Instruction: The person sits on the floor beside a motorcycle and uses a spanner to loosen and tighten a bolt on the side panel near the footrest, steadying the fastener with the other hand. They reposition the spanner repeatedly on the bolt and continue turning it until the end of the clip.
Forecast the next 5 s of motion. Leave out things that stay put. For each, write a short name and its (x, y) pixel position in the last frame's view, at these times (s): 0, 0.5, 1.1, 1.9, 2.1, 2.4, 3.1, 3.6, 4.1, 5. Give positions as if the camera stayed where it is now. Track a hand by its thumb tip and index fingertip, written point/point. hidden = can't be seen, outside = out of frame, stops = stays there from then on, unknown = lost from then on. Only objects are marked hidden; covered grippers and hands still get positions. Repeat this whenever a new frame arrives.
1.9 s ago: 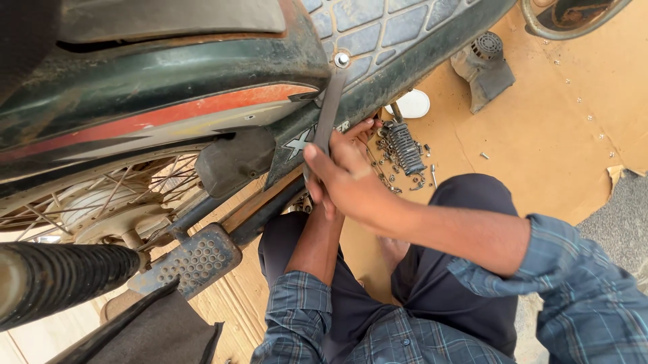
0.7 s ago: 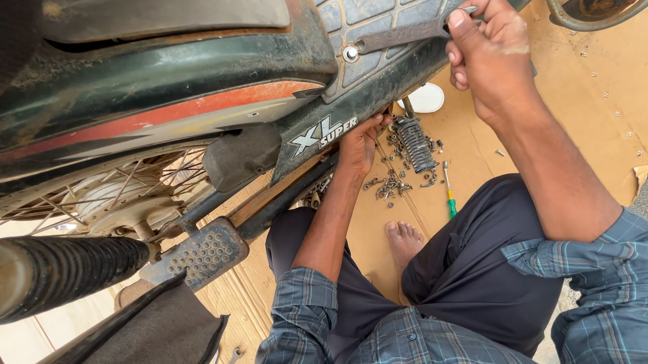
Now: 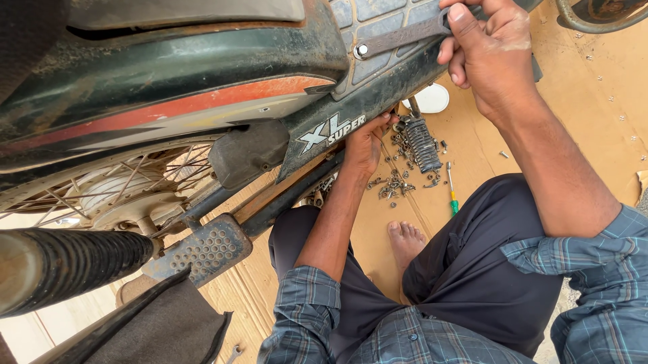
flat dark metal spanner: (415, 31) (414, 39) (411, 46) (408, 63) (407, 63) (407, 62) (383, 92) (377, 94) (351, 102) (343, 120)
left hand: (386, 115)/(384, 102) (385, 114)/(383, 103) (385, 113)/(384, 101) (388, 115)/(384, 101) (387, 114)/(384, 101) (388, 114)/(386, 102) (387, 113)/(384, 103) (382, 114)/(382, 106) (343, 161)/(370, 117) (342, 139)/(369, 116)
right hand: (453, 8)/(441, 10) (435, 29)/(444, 18) (425, 43)/(445, 27) (413, 101)/(448, 55) (426, 84)/(448, 54) (415, 63)/(442, 71) (388, 118)/(411, 132) (380, 125)/(381, 141) (327, 167)/(350, 154) (335, 149)/(335, 163)

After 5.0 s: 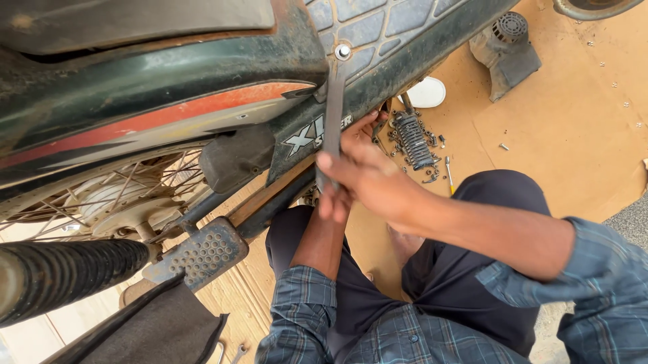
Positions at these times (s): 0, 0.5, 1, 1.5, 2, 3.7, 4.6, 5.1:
flat dark metal spanner: (332, 121) (457, 26) (524, 10) (478, 13) outside (377, 91) (322, 115) (404, 79)
left hand: (334, 140)/(361, 115) (376, 110)/(375, 100) (374, 112)/(376, 104) (449, 147)/(458, 135) (462, 45)/(475, 3) (448, 58)/(466, 14) (447, 47)/(462, 5) (444, 62)/(457, 15)
right hand: (324, 151)/(325, 165) (495, 53)/(487, 58) (518, 10)/(511, 9) (484, 39)/(485, 49) (589, 14)/(569, 32) (391, 108)/(374, 108) (300, 140)/(307, 155) (419, 110)/(399, 111)

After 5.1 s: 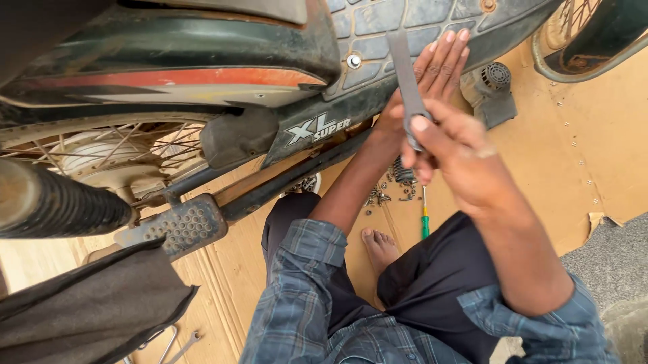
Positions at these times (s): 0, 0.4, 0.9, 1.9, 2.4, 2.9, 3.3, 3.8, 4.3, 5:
flat dark metal spanner: (408, 86) (400, 74) (405, 74) (411, 66) (401, 65) (401, 78) (388, 95) (397, 86) (417, 69) (412, 63)
left hand: (446, 81)/(464, 40) (463, 84)/(472, 42) (425, 132)/(437, 109) (377, 131)/(349, 71) (358, 142)/(331, 82) (343, 147)/(340, 70) (344, 158)/(329, 93) (321, 167)/(332, 129) (306, 160)/(317, 132) (305, 163)/(318, 132)
right hand: (418, 116)/(399, 115) (434, 86)/(415, 74) (448, 71)/(428, 69) (456, 56)/(439, 62) (433, 50)/(414, 54) (419, 72)/(408, 74) (413, 100)/(402, 93) (421, 96)/(415, 103) (440, 60)/(435, 75) (437, 45)/(438, 63)

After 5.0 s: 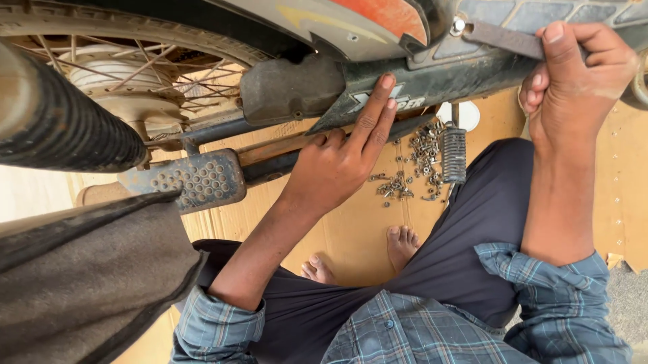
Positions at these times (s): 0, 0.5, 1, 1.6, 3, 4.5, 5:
flat dark metal spanner: (513, 41) (510, 43) (511, 44) (497, 50) (419, 71) (492, 73) (485, 71)
silver hex bolt: (458, 25) (458, 25) (459, 26) (460, 18) (452, 30) (470, 25) (477, 30)
left hand: (355, 131)/(384, 96) (360, 127)/(385, 92) (361, 132)/(385, 92) (356, 135)/(384, 93) (394, 122)/(409, 83) (420, 96)/(466, 43) (421, 99)/(464, 39)
right hand: (557, 24)/(546, 49) (551, 28)/(539, 52) (566, 23)/(571, 49) (536, 50)/(532, 74) (415, 128)/(408, 106) (521, 83)/(496, 106) (501, 75)/(489, 109)

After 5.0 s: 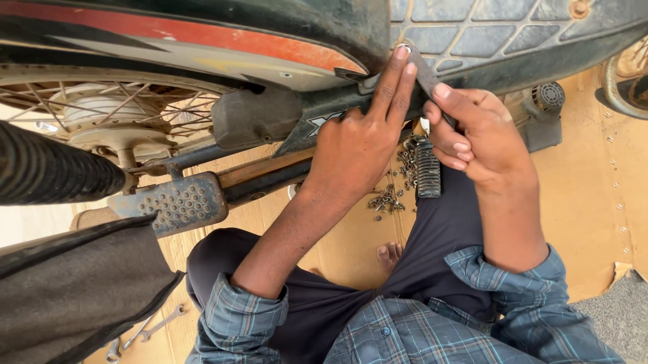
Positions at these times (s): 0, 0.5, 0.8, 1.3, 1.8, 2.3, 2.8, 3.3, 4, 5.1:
flat dark metal spanner: (428, 83) (408, 97) (392, 96) (389, 103) (416, 97) (436, 79) (429, 87) (393, 94) (439, 80) (413, 103)
left hand: (373, 113)/(402, 56) (359, 130)/(385, 100) (346, 125)/(361, 120) (346, 125)/(355, 129) (352, 115)/(360, 119) (350, 121)/(358, 122) (355, 120)/(363, 124) (356, 121)/(358, 128) (353, 125)/(363, 127) (346, 120)/(354, 125)
right hand: (443, 86)/(436, 118) (420, 106)/(400, 134) (400, 106)/(370, 131) (384, 120)/(358, 138) (418, 113)/(406, 121) (453, 97)/(448, 119) (443, 107)/(439, 128) (384, 115)/(366, 126) (452, 88)/(458, 121) (416, 115)/(408, 143)

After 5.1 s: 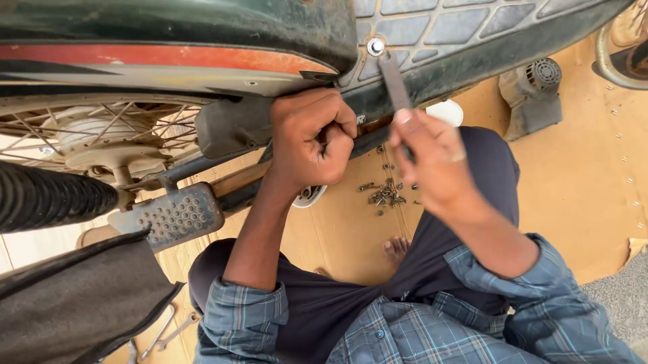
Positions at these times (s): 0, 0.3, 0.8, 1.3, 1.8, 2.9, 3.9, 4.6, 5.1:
flat dark metal spanner: (399, 99) (412, 74) (424, 67) (418, 62) (415, 73) (420, 72) (380, 87) (426, 74) (411, 73)
right hand: (403, 112)/(398, 139) (419, 86)/(427, 116) (434, 79)/(443, 105) (426, 69)/(439, 101) (425, 77)/(433, 111) (428, 76)/(441, 105) (385, 102)/(372, 133) (431, 81)/(447, 119) (411, 88)/(433, 122)

